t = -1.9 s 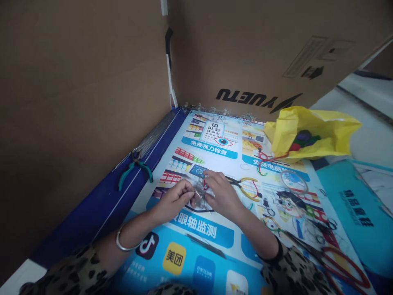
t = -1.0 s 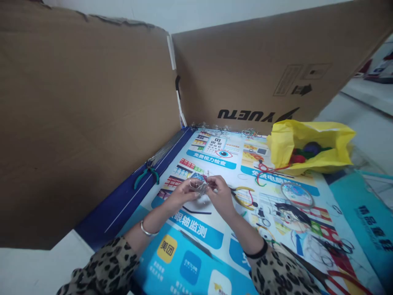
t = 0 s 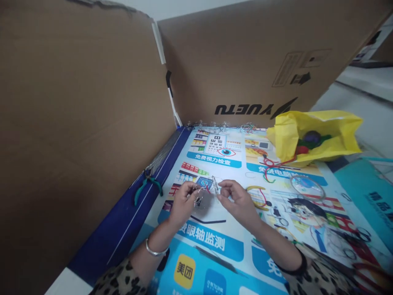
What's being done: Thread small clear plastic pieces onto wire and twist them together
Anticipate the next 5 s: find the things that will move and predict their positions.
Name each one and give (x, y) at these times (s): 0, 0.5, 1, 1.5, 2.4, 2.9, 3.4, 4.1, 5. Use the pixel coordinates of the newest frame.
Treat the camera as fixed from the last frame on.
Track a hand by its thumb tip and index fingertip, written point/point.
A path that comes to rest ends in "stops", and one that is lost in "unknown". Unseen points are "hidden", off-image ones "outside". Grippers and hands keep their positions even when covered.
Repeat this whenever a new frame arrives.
twisted silver wire craft piece: (206, 190) (206, 195) (206, 193) (207, 192) (208, 191) (209, 190) (211, 190) (212, 190) (217, 192)
left hand: (199, 190)/(198, 188) (190, 193)/(197, 193) (187, 190)/(193, 189) (186, 190)/(192, 190) (192, 187)/(198, 190) (201, 202)/(200, 185) (198, 199)/(198, 184) (202, 198)/(206, 186) (209, 210)/(213, 192)

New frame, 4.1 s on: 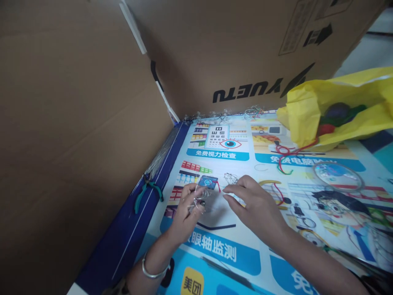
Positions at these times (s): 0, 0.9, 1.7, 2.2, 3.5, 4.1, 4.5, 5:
twisted silver wire craft piece: (214, 193) (220, 195) (222, 190) (220, 191) (222, 195) stops
left hand: (202, 205)/(207, 189) (211, 219)/(215, 196) (203, 209)/(208, 197) (202, 205)/(201, 205) (215, 221)/(215, 218) (209, 209)/(214, 203) (210, 208)/(209, 199) (205, 215)/(214, 205)
right hand: (228, 194)/(223, 192) (229, 194)/(223, 193) (232, 196)/(229, 196) (232, 195)/(229, 196) (228, 201)/(220, 199) (228, 203)/(221, 202) stops

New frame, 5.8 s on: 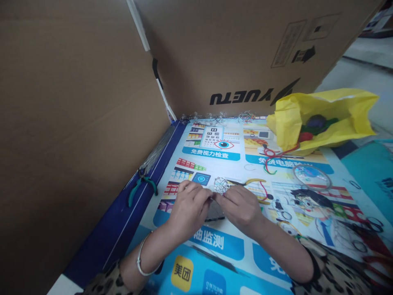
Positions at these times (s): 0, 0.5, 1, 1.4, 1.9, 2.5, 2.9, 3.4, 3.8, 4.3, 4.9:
twisted silver wire craft piece: (218, 188) (216, 191) (210, 192) (208, 188) (211, 189) (212, 182) (217, 180) stops
left hand: (207, 199)/(213, 198) (205, 198)/(206, 194) (195, 202)/(201, 199) (198, 198)/(195, 195) (195, 194)/(201, 189) (199, 181)/(205, 173) (203, 177)/(205, 177) (204, 178)/(207, 175) (203, 180)/(208, 178) stops
right hand: (219, 198)/(214, 198) (219, 197)/(212, 195) (223, 188)/(218, 184) (222, 189)/(219, 179) (223, 192)/(223, 179) (223, 189)/(220, 179) (228, 190)/(227, 177) (229, 188)/(231, 175) (231, 187)/(230, 174) (230, 189)/(228, 173) (233, 186)/(235, 174)

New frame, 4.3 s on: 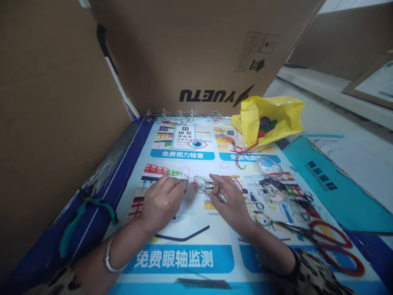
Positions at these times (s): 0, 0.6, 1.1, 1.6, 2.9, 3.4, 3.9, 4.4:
left hand: (184, 189)/(187, 185) (184, 188)/(188, 185) (185, 189)/(188, 186) (184, 188)/(188, 185) (186, 190)/(189, 186) (183, 185)/(189, 182) (186, 185)/(188, 177) (195, 187)/(188, 162)
right hand: (213, 193)/(209, 175) (215, 189)/(216, 175) (214, 185)/(216, 180) (218, 183)/(215, 180) (216, 185)/(212, 184) (218, 182)/(215, 180) (219, 177)/(217, 175) (215, 179)/(212, 176)

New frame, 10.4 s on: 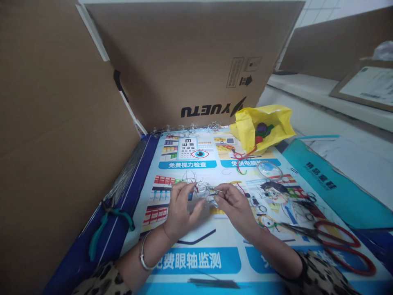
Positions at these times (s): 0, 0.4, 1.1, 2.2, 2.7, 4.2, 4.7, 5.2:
twisted silver wire craft piece: (202, 189) (201, 190) (202, 192) (199, 192) (190, 184) (197, 184) (198, 181) (197, 186)
left hand: (200, 199)/(196, 184) (195, 192)/(190, 179) (192, 191)/(193, 179) (189, 185)/(183, 172) (182, 179)/(180, 176) (188, 183)/(180, 179) (188, 185)/(182, 180) (188, 184)/(184, 180)
right hand: (216, 197)/(216, 192) (217, 196)/(216, 193) (214, 198)/(213, 196) (210, 205)/(205, 205) (198, 199)/(195, 198) (211, 193)/(208, 194) (213, 193)/(210, 194) (211, 191)/(212, 192)

